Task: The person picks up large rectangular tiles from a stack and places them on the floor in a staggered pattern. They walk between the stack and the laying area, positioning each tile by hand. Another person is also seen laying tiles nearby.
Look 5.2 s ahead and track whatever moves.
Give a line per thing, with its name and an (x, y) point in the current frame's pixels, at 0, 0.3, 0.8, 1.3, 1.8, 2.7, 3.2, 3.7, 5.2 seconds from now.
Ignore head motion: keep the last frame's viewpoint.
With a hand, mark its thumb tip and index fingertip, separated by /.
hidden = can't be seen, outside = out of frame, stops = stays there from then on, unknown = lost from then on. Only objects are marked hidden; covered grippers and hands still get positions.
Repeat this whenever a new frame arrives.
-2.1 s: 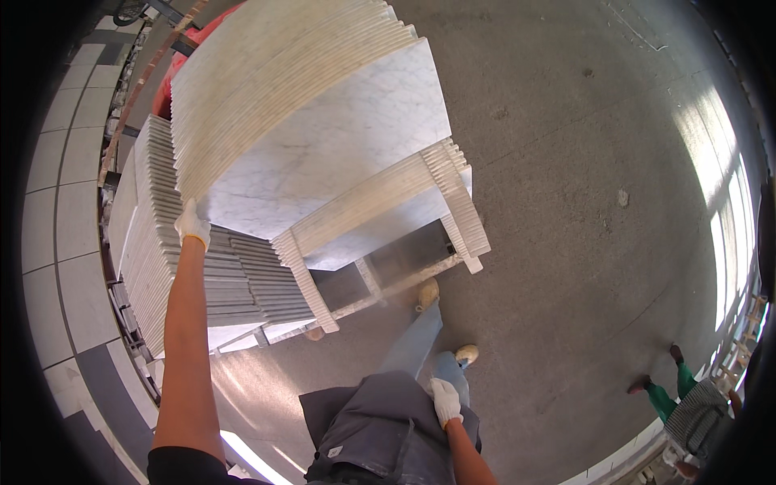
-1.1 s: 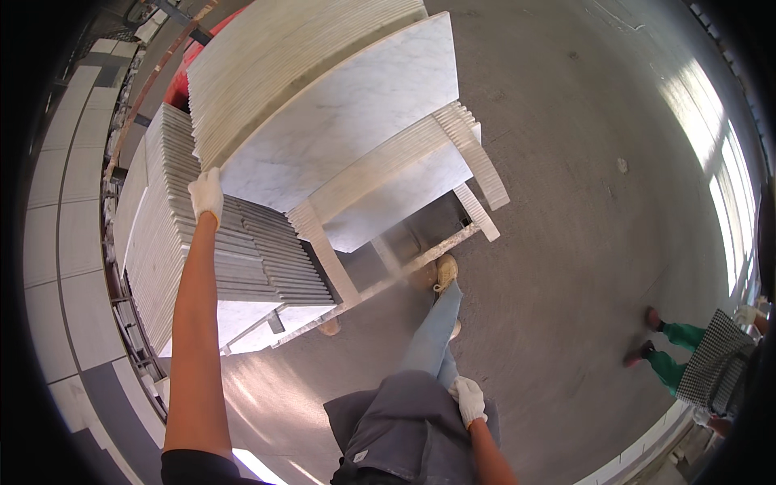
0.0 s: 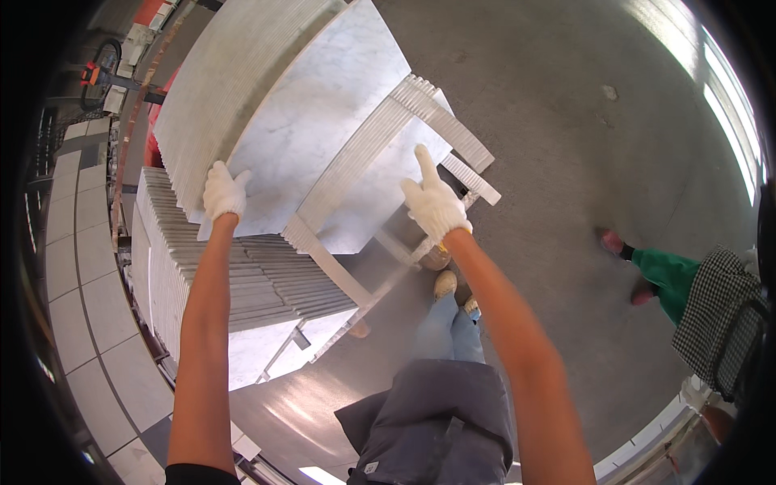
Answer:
right hand: (408, 189)/(426, 156) (349, 133)/(368, 99) (348, 102)/(363, 51) (369, 232)/(370, 225) (404, 341)/(403, 337) (400, 336)/(400, 331) (399, 334)/(404, 323) (418, 335)/(421, 326) (426, 336)/(428, 326)

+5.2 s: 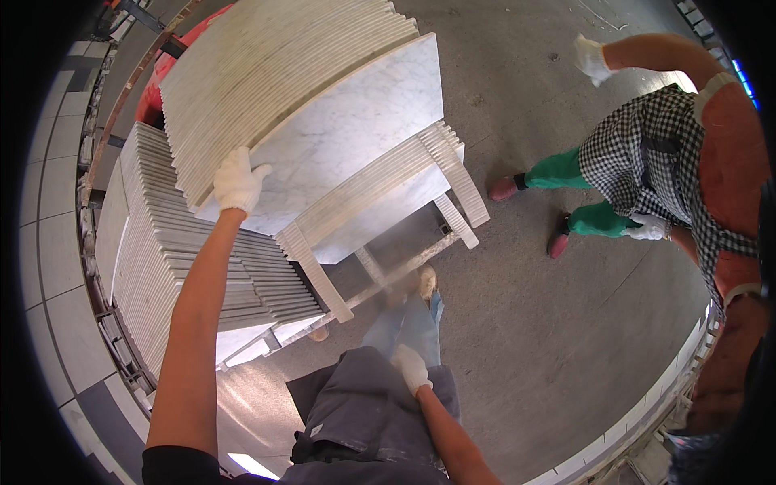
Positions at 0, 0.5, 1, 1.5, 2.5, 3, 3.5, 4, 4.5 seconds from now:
white marble tile: (339, 133) (332, 131) (340, 146) (347, 174) (395, 278) (392, 345) (394, 384) (416, 410) (404, 462)
left hand: (268, 167)/(247, 159) (266, 166)/(246, 159) (260, 203)/(246, 195) (247, 253)/(238, 246) (288, 336)/(279, 329) (289, 367)/(287, 361) (284, 408)/(285, 397) (315, 456)/(313, 446) outside
right hand: (396, 356)/(397, 347) (399, 348)/(400, 342) (453, 150)/(462, 130) (473, 86)/(454, 91) (536, 192)/(532, 192) (526, 269)/(528, 273) (545, 302)/(543, 304) (541, 295)/(540, 290) (470, 351)/(474, 320)

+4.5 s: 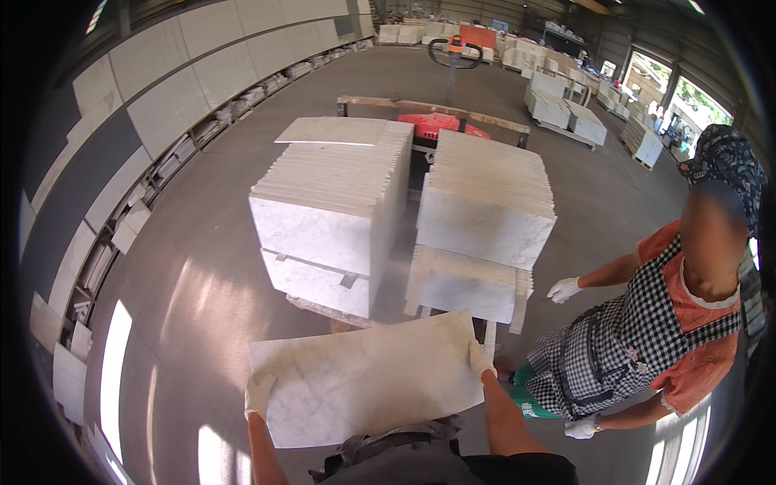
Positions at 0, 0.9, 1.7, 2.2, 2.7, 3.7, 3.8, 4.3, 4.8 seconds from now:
white marble tile: (366, 381) (195, 447) (130, 430) (105, 410) (94, 390) (59, 370) (68, 374) (63, 381) (68, 392)
left hand: (272, 377)/(269, 375) (159, 475)/(168, 484) (115, 461)/(123, 470) (87, 429)/(92, 437) (73, 405)/(77, 413) unknown
right hand: (472, 341)/(474, 347) (220, 356)/(237, 360) (125, 394)/(139, 393) (106, 360)/(118, 361) (116, 334)/(115, 334) unknown

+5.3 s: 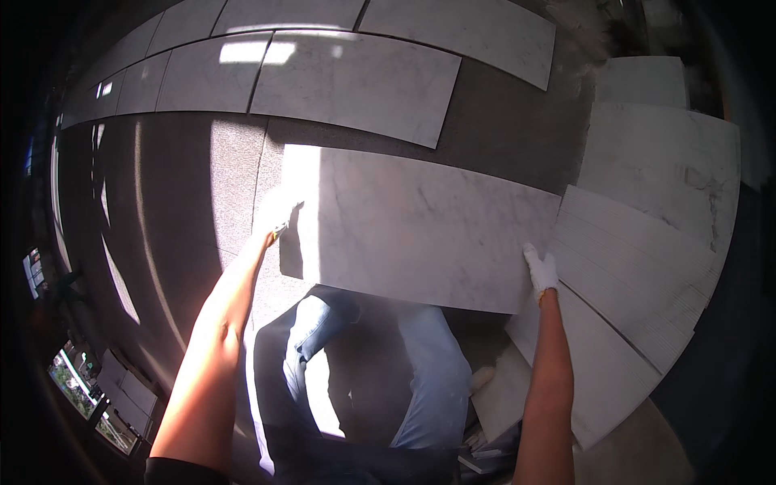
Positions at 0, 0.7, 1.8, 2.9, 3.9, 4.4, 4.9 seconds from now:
white marble tile: (415, 230) (397, 231) (405, 210) (398, 201) stops
left hand: (297, 198)/(300, 195) (298, 194)/(298, 196) (312, 178)/(311, 179) (316, 172)/(310, 176) stops
right hand: (527, 245)/(542, 250) (501, 258)/(517, 262) (489, 228)/(507, 240) (486, 230)/(508, 242) (490, 224)/(511, 234) stops

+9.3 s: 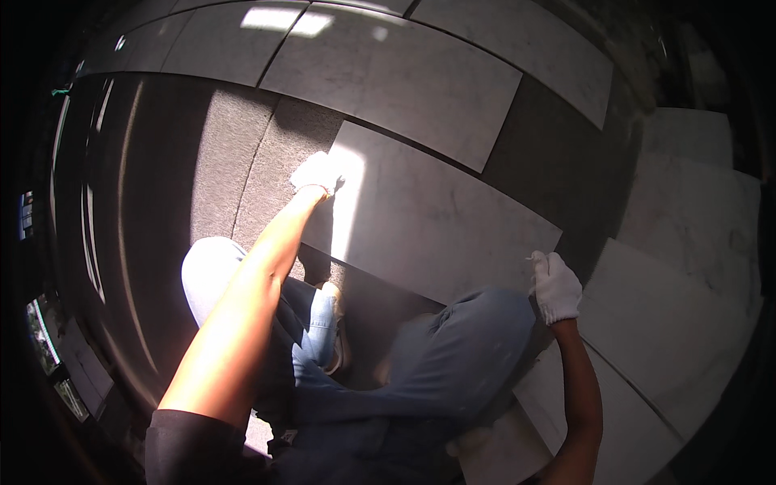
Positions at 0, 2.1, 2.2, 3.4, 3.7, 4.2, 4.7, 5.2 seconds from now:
left hand: (339, 177)/(331, 176) (114, 428)/(122, 429) (116, 428)/(125, 429) (82, 372)/(86, 373) (85, 372)/(87, 374) (63, 353)/(65, 352) (70, 356)/(72, 355) (71, 368)/(71, 367)
right hand: (539, 261)/(540, 267) (60, 296)/(66, 292) (56, 293)/(62, 290) (52, 305)/(53, 305) (51, 315)/(54, 313) (54, 303)/(56, 300) (50, 303)/(51, 300) (53, 310)/(54, 307)

